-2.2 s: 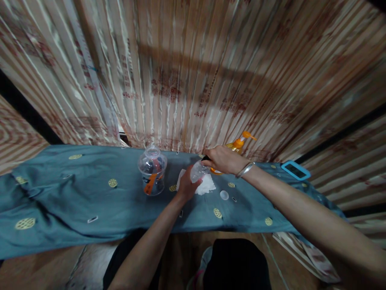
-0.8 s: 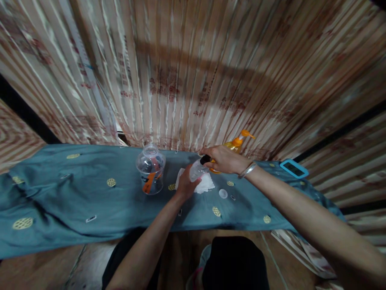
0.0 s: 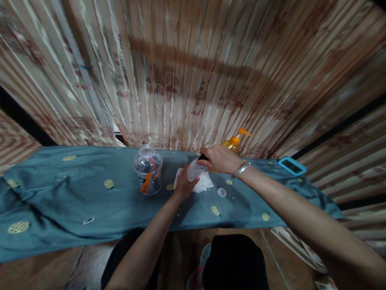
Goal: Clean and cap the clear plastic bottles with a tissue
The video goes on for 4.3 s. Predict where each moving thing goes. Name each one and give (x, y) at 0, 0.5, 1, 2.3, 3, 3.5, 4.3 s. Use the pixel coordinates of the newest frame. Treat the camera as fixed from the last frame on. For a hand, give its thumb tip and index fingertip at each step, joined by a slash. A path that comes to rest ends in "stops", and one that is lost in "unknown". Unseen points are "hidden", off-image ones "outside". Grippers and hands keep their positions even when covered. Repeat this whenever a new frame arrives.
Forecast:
white tissue: (203, 183) (203, 183) (198, 185) (196, 169) (199, 173) (195, 178) (195, 179)
right hand: (196, 161)/(204, 157) (195, 160)/(204, 158) (201, 175)/(200, 168) (196, 159)/(203, 154) (193, 161)/(194, 156) (195, 163)/(199, 158) (197, 167)/(203, 161)

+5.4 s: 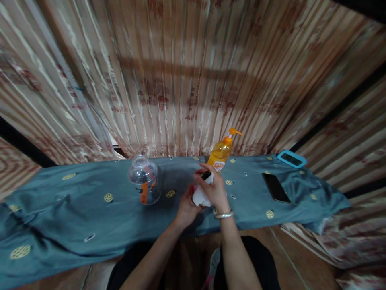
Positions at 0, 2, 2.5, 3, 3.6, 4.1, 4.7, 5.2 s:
clear bottle with pink label: (200, 189) (175, 182) (179, 179) (207, 170) (220, 172) (220, 171) (215, 177) (215, 177)
black bottle cap: (206, 175) (179, 169) (183, 165) (215, 153) (228, 156) stops
white bottle cap: (222, 194) (222, 194) (222, 194) (222, 194) (222, 194) (222, 194) (223, 196) (168, 173)
left hand: (205, 202)/(201, 187) (184, 188)/(173, 175) (189, 185)/(177, 174) (204, 185)/(191, 166) (199, 188)/(191, 172) (190, 192)/(184, 176) (164, 201)/(166, 192) (157, 189)/(125, 169)
right hand: (193, 176)/(196, 168) (186, 193)/(189, 185) (183, 196)/(188, 177) (202, 177)/(208, 172) (219, 182)/(222, 179) (222, 181)/(225, 174) (219, 196)/(222, 192) (165, 180)/(166, 167)

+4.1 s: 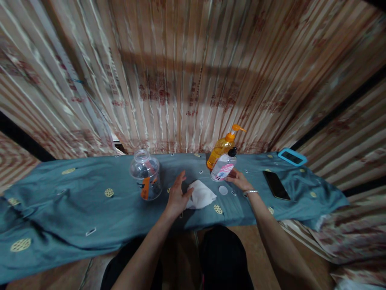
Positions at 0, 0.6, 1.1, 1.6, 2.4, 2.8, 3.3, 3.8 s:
white tissue: (201, 195) (201, 195) (201, 195) (201, 195) (201, 195) (201, 195) (201, 195) (194, 190)
clear bottle with orange and black label: (146, 176) (146, 176) (145, 174) (152, 171) (154, 173) (154, 172) stops
white bottle cap: (223, 190) (225, 192) (171, 168) (151, 155) (148, 157) (150, 158) (143, 156) (153, 156)
left hand: (192, 188)/(186, 172) (167, 196)/(169, 187) (159, 184)/(127, 164) (159, 181)/(143, 163) (160, 183)/(146, 164) (159, 183)/(146, 165) (158, 182)/(141, 165) (158, 181)/(140, 165)
right hand: (224, 178)/(227, 171) (221, 193)/(223, 188) (167, 175)/(168, 162) (155, 163)/(149, 151) (147, 165)/(153, 155) (148, 165)/(153, 156) (135, 164)/(149, 158) (188, 200)/(189, 191)

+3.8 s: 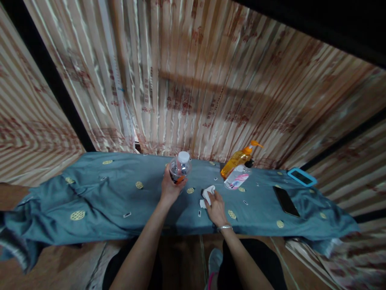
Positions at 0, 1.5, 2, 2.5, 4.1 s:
white tissue: (208, 194) (193, 163) (183, 167) (186, 190) (193, 181)
left hand: (185, 179)/(171, 163) (189, 185)/(177, 166) (178, 172)/(176, 167) (183, 180)/(169, 165) (188, 183)/(177, 168)
right hand: (205, 201)/(206, 193) (187, 160)/(185, 160) (179, 173)/(192, 159) (182, 180)/(177, 182) (198, 171)/(188, 169)

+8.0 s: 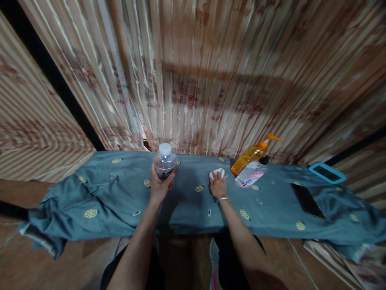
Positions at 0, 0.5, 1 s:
white tissue: (217, 175) (190, 183) (228, 194)
left hand: (174, 173)/(159, 161) (174, 175)/(157, 163) (169, 184)/(149, 174)
right hand: (212, 177)/(210, 172) (194, 194)/(186, 186) (226, 202)/(221, 195)

